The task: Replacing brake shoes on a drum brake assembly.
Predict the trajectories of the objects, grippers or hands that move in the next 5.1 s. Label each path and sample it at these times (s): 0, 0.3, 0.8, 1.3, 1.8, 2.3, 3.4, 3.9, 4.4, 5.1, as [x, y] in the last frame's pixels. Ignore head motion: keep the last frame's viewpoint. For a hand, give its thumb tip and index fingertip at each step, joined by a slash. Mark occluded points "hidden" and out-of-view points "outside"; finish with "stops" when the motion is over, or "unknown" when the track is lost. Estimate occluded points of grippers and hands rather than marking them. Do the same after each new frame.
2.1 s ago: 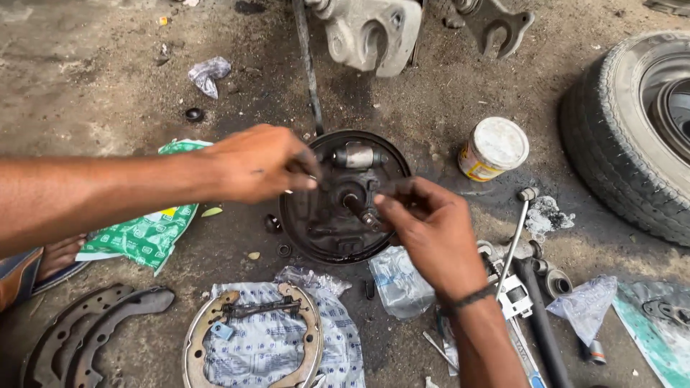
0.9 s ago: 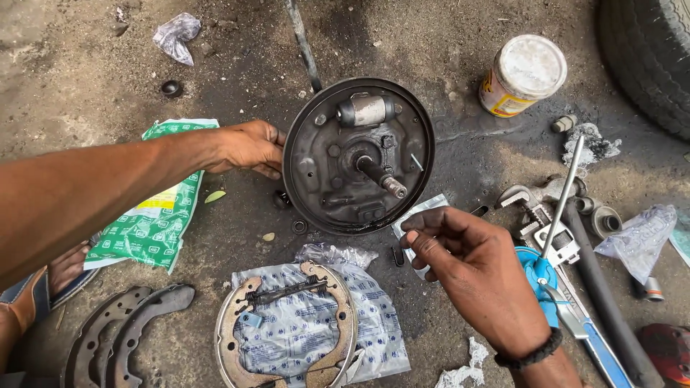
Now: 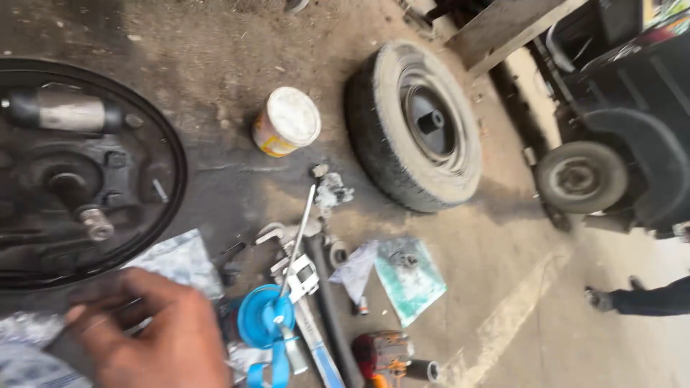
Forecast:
black brake backing plate with spindle: [65, 178] [64, 189] outside outside outside outside outside outside outside [12, 213]
left hand: [111, 237]/[129, 223] [124, 263]/[144, 251] outside outside outside outside outside outside outside outside
right hand: [84, 317]/[86, 305] [56, 333]/[65, 325] [52, 370]/[57, 350] outside/[81, 354] outside/[16, 367] [200, 258]/[200, 270] [28, 368]/[56, 368] unknown

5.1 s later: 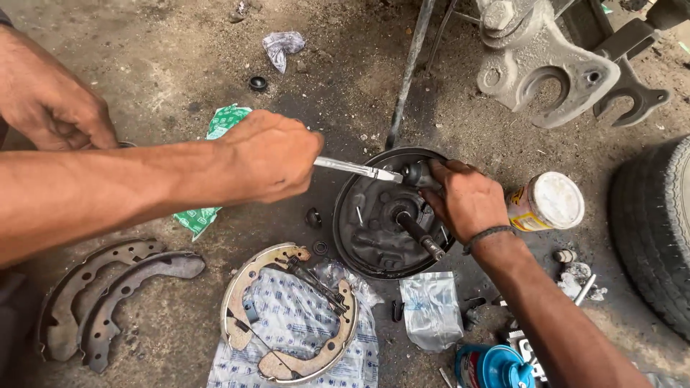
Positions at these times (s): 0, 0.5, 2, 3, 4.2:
silver combination pliers: [350, 167] [357, 131] [371, 143] [356, 148] [361, 149]
black brake backing plate with spindle: [397, 213] [399, 207] [404, 202] [395, 190] [396, 188]
left hand: [296, 171]/[283, 164] [316, 120]/[341, 82] [322, 138]/[346, 110] [308, 146]/[330, 120] [311, 146]/[326, 131]
right hand: [426, 193]/[433, 162] [428, 190]/[434, 159] [429, 189]/[437, 157] [419, 179]/[432, 148] [418, 180]/[433, 149]

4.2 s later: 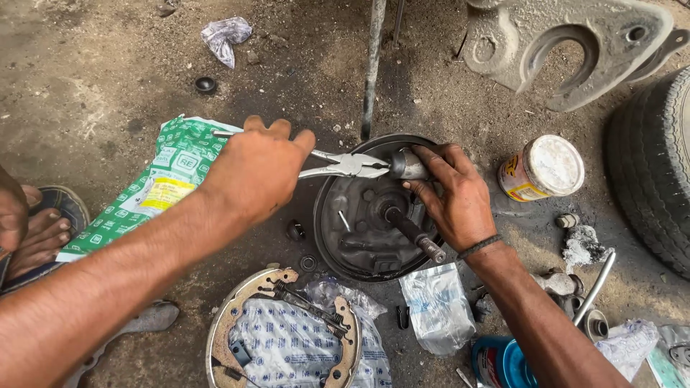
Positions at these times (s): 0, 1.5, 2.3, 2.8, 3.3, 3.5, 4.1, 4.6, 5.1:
silver combination pliers: [334, 164] [573, 263] [506, 197] [507, 201] [495, 198] [482, 199] [482, 208] [537, 217] [469, 247]
black brake backing plate with spindle: [383, 207] [443, 218] [424, 229] [421, 230] [420, 229] [422, 230] [427, 229] [424, 235] [417, 227]
left hand: [277, 169]/[291, 148] [495, 140]/[453, 95] [457, 161]/[414, 162] [456, 160]/[412, 160] [453, 157]/[410, 156] [459, 162]/[418, 162] [467, 164]/[428, 163] [460, 162]/[421, 150] [452, 328]/[387, 226]
right hand: [407, 186]/[418, 148] [559, 245]/[556, 247] [565, 213]/[554, 172] [552, 201]/[547, 180] [538, 197]/[531, 184] [529, 214]/[517, 186] [539, 259]/[495, 238] [593, 242]/[563, 223] [444, 275]/[422, 272]

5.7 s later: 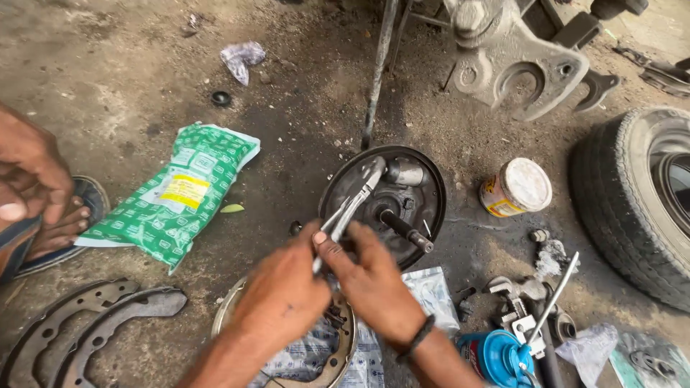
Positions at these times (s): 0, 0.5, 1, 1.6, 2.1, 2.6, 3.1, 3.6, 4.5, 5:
silver combination pliers: [350, 207] [325, 229] [351, 187] [350, 178] [353, 176] [348, 166] [346, 167] [348, 168] [214, 299] [226, 308]
black brake backing plate with spindle: [383, 209] [392, 210] [392, 212] [391, 211] [392, 212] [388, 212] [384, 215] [383, 214] [411, 217] [411, 217]
left hand: [314, 273]/[310, 226] [292, 259]/[308, 254] [280, 240]/[320, 180] [284, 205]/[324, 161] [279, 194]/[317, 152] [293, 161]/[300, 142] [302, 161]/[298, 149] [300, 160]/[293, 164] [198, 345]/[170, 322] unknown
right hand: [328, 238]/[323, 229] [430, 184]/[420, 162] [426, 182]/[419, 164] [423, 184]/[420, 164] [426, 185]/[420, 164] [420, 186]/[415, 165] [412, 184]/[416, 167] [411, 183]/[413, 166] [370, 312]/[378, 315] unknown

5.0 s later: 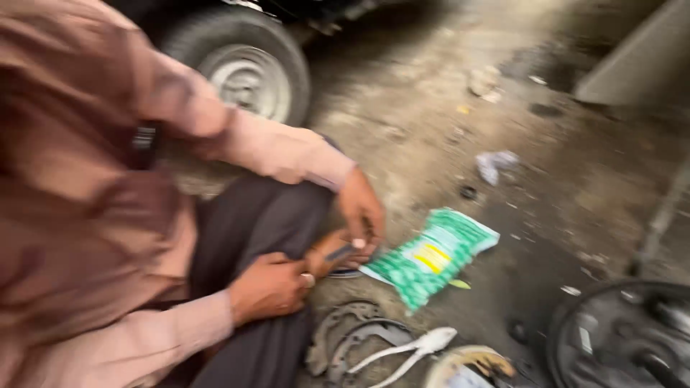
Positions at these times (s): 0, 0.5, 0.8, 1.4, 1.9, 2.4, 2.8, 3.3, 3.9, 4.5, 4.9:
new brake shoe pair with springs: outside outside outside outside outside outside outside [637, 333] [636, 339] [664, 348] [666, 362]
silver combination pliers: [415, 348] [415, 348] [409, 342] [416, 343] [408, 370] outside outside outside stops

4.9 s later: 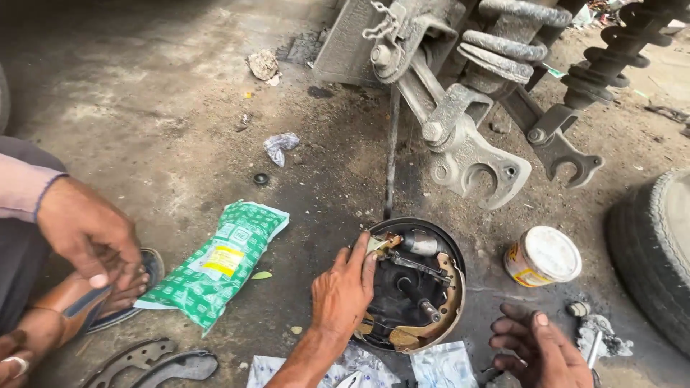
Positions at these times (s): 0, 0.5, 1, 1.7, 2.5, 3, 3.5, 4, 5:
new brake shoe pair with springs: [410, 291] [413, 291] [406, 298] [406, 293] [408, 302] [406, 304] [412, 308] [415, 315] [424, 312]
black brake backing plate with spindle: [405, 283] [405, 283] [405, 283] [405, 283] [405, 283] [408, 294] [411, 297] [415, 300] [418, 298]
left hand: [371, 257]/[363, 232] [376, 258]/[368, 234] [379, 260]/[369, 235] [375, 267]/[362, 249] [381, 264]/[365, 238] [443, 277]/[445, 256] [443, 277]/[437, 259] [445, 280]/[440, 258] [438, 281]/[438, 261]
right hand: [538, 318]/[510, 314] [506, 289]/[496, 282] [458, 278]/[451, 272] [454, 268]/[454, 256] [451, 271]/[447, 261] [459, 273]/[450, 271] [460, 271]/[452, 275] [464, 270]/[463, 284] [460, 287]/[450, 283]

